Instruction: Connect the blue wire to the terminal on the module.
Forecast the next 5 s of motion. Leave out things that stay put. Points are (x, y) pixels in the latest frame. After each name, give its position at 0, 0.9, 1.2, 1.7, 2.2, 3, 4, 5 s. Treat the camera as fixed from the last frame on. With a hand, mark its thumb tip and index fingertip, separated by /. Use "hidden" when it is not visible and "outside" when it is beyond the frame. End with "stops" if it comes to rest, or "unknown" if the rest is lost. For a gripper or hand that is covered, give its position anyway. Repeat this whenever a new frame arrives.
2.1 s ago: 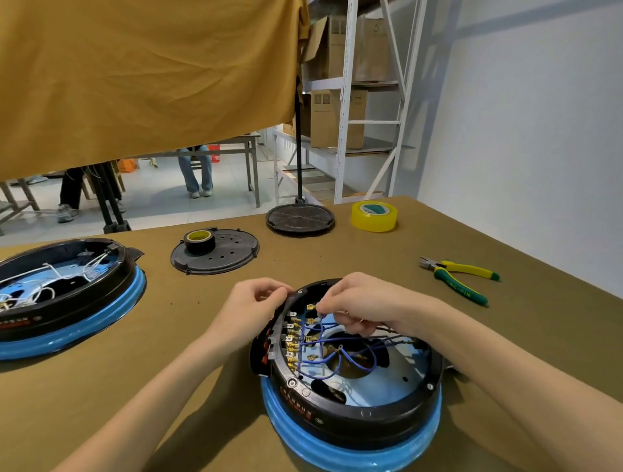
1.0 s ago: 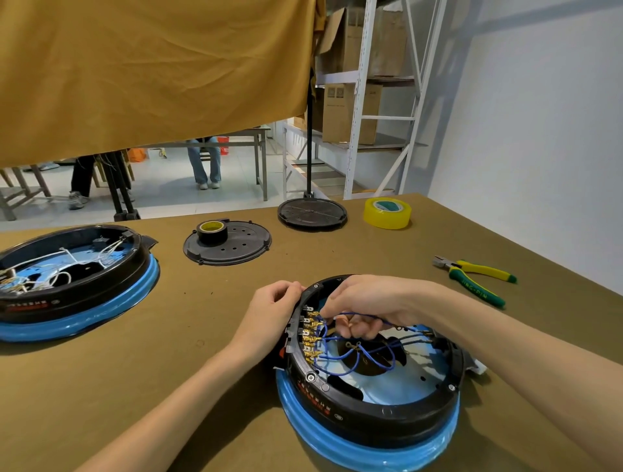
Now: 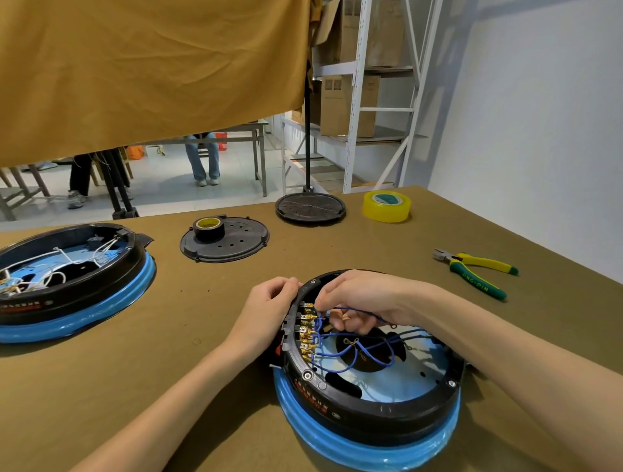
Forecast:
round black and blue appliance base: (368, 370) (369, 370) (366, 370) (370, 371) (375, 361) stops
blue wire with brass connector: (357, 310) (354, 304) (356, 309) (334, 322) (334, 315) (333, 314) hidden hidden
left hand: (297, 276)/(309, 292) (299, 275)/(319, 297) (294, 293)/(289, 305) (291, 295)/(292, 310) (301, 303)/(307, 292) (297, 306)/(305, 289) stops
right hand: (318, 307)/(317, 313) (314, 306)/(315, 311) (315, 306)/(315, 312) (311, 303)/(314, 309) (321, 291)/(322, 284) (324, 303)/(318, 302) (317, 322)/(317, 321) (318, 320)/(319, 319)

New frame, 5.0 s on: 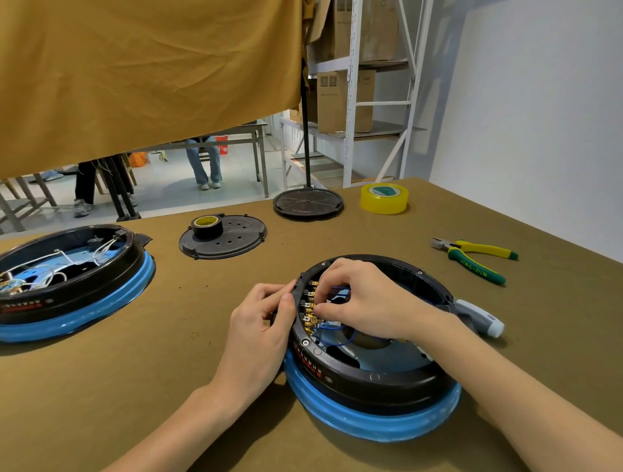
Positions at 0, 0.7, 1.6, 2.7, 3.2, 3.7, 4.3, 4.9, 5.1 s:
right hand: (312, 307)/(314, 307) (304, 307)/(311, 310) (318, 294)/(318, 295) (311, 326)/(313, 321) (320, 323)/(319, 321) (324, 320)/(320, 319) (326, 321)/(323, 321) (320, 322)/(319, 323) (316, 321)/(320, 324)

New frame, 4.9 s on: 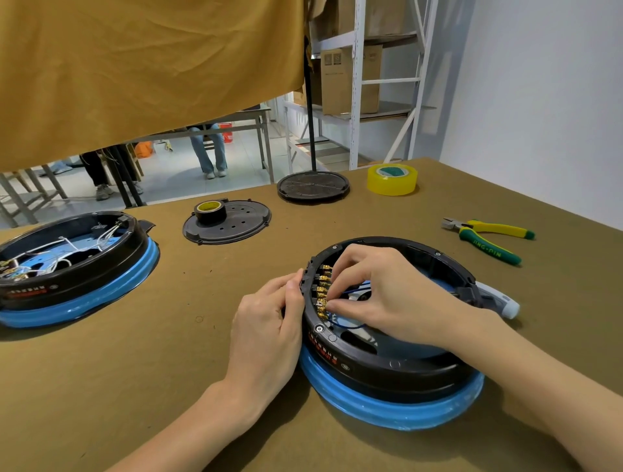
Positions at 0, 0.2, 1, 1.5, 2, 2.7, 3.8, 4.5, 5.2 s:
round black and blue appliance base: (391, 332) (392, 331) (397, 333) (398, 334) (396, 335) (396, 334) (399, 333) (396, 333) (396, 314)
blue wire with brass connector: hidden hidden hidden (341, 292) (359, 280) (350, 280) (352, 280) (406, 255) (406, 255)
left hand: (289, 278)/(307, 274) (293, 283)/(307, 269) (295, 285)/(312, 266) (297, 284)/(312, 267) (302, 282)/(312, 264) (299, 281)/(312, 260) (300, 280)/(315, 263) (325, 266)/(321, 246) (345, 251)/(348, 227)
right hand: (325, 304)/(324, 306) (320, 303)/(324, 307) (319, 304)/(323, 305) (326, 274)/(328, 279) (339, 257)/(341, 262) (331, 268)/(330, 272) (335, 275)/(330, 277) (358, 237)/(357, 242) (463, 234)/(489, 232)

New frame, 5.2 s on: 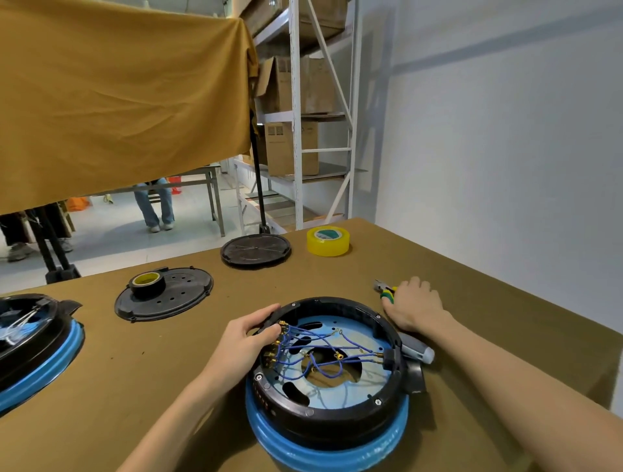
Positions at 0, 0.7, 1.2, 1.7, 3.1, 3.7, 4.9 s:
yellow and green pliers: (401, 299) (315, 325) (315, 335) (307, 339) (317, 309) (372, 297) (379, 301)
blue wire with brass connector: (326, 337) (326, 337) (326, 337) (326, 337) (326, 337) (326, 337) (279, 363)
left hand: (279, 323)/(282, 299) (253, 327)/(273, 309) (255, 325)/(273, 309) (253, 330)/(271, 311) (258, 329)/(270, 310) (279, 328)/(273, 313) (256, 324)/(268, 309)
right hand: (385, 293)/(407, 289) (300, 337)/(318, 311) (314, 350)/(332, 316) (318, 325)/(317, 313) (306, 329)/(325, 292) (352, 297)/(376, 302) (271, 333)/(275, 341)

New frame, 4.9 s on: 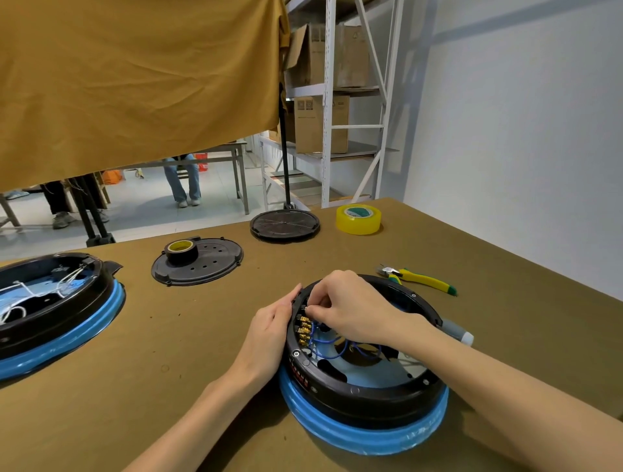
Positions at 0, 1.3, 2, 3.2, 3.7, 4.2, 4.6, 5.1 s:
round black and blue appliance base: (365, 362) (366, 363) (362, 358) (336, 342) (341, 368) (334, 366) (295, 344) (298, 340)
blue wire with brass connector: (326, 328) (337, 325) (322, 375) stops
left hand: (291, 293)/(301, 281) (290, 297)/(302, 285) (293, 310)/(299, 289) (265, 306)/(260, 283) (248, 330)/(265, 313) (258, 354)/(278, 336) (291, 380)/(283, 344) (298, 369)/(283, 318)
right hand: (305, 304)/(308, 312) (318, 308)/(311, 313) (398, 296)/(384, 277) (377, 283)/(369, 281) (363, 300)/(371, 309) (300, 399)/(306, 328) (324, 377)/(335, 350) (311, 362)/(343, 345)

